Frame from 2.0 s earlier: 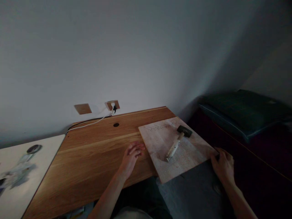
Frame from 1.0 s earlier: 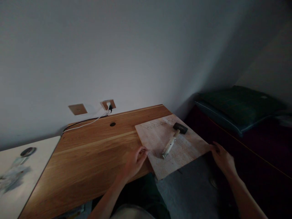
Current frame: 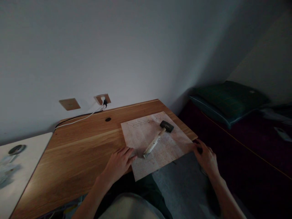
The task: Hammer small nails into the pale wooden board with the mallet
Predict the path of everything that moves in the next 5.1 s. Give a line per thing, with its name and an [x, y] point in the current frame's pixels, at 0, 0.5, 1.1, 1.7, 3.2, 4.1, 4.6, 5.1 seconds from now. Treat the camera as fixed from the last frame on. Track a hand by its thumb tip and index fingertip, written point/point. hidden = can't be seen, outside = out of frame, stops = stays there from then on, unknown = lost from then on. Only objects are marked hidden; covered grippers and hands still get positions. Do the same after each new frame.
pale wooden board: [155, 144] [132, 156] [121, 167] stops
left hand: [136, 158]/[136, 154] [102, 166]/[104, 161] [84, 175]/[87, 169] [94, 144]/[96, 143] [101, 141]/[102, 143] [103, 139]/[102, 142] [105, 140]/[108, 140] [106, 140]/[107, 139]
right hand: [194, 146]/[195, 140] [175, 157]/[175, 150] [163, 156]/[162, 154] [134, 129]/[135, 130] [126, 132]/[127, 133] [120, 137]/[120, 138] [117, 135]/[118, 136] [111, 137]/[113, 137]

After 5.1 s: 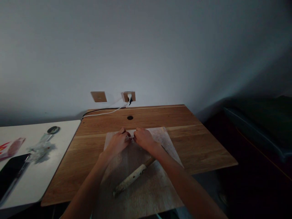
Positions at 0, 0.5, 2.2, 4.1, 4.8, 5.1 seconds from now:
pale wooden board: [138, 168] [138, 168] [105, 160] [144, 165] stops
black-headed mallet with pale handle: [143, 167] [143, 167] [143, 167] [186, 178] [188, 165] [175, 156]
left hand: [129, 139]/[129, 138] [133, 142]/[133, 142] [54, 189]/[64, 174] [125, 150]/[129, 146] [126, 147]/[128, 147] [128, 148]/[131, 147]
right hand: [135, 138]/[135, 138] [141, 139]/[140, 140] [145, 169]/[144, 158] [191, 184]/[182, 180] [183, 169]/[180, 162] [175, 161]/[171, 152]

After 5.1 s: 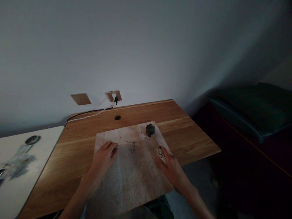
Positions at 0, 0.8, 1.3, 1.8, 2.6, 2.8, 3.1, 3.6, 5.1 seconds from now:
black-headed mallet with pale handle: [160, 151] [162, 158] [164, 154] [164, 156] [156, 155] [155, 157] [161, 162] [168, 163] hidden
left hand: [115, 149]/[117, 149] [121, 141]/[126, 139] [138, 134]/[141, 137] [134, 138]/[140, 140] [133, 133]/[138, 130] [133, 132]/[138, 131] [136, 132]/[141, 130] [144, 131]/[150, 129] [145, 132]/[148, 126]
right hand: [160, 157]/[157, 148] [161, 164]/[159, 155] [163, 159]/[160, 150] [164, 161]/[161, 153] [158, 161]/[155, 150] [158, 163]/[154, 152] [164, 169]/[159, 157] [170, 170]/[165, 158] unknown

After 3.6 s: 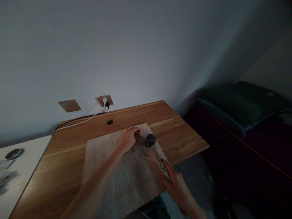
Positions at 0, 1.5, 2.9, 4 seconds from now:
black-headed mallet with pale handle: [162, 164] hidden [152, 148] [158, 156]
left hand: [137, 134]/[142, 132] [138, 135]/[140, 129] [136, 135]/[140, 128] [130, 137]/[133, 138]

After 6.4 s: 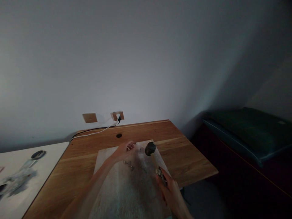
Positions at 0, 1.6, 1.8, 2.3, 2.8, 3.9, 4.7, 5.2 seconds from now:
black-headed mallet with pale handle: hidden [160, 175] [155, 172] [145, 165] [152, 173] [155, 176] [142, 166] [141, 167]
left hand: [134, 150]/[137, 145] [134, 152]/[137, 151] [133, 153]/[137, 151] [134, 153]/[136, 145] [130, 155]/[136, 150] [129, 153]/[131, 152] [128, 153]/[131, 149] [127, 153]/[130, 147]

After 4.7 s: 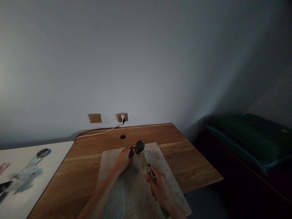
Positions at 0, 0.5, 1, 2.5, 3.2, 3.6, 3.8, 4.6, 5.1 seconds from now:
black-headed mallet with pale handle: [148, 168] [147, 170] [155, 176] [164, 180] stops
left hand: [132, 155]/[135, 151] [132, 155]/[135, 148] [131, 156]/[135, 149] [127, 156]/[129, 155] stops
right hand: [147, 173]/[145, 168] [146, 172]/[144, 166] [156, 181]/[156, 174] [163, 184]/[162, 178] stops

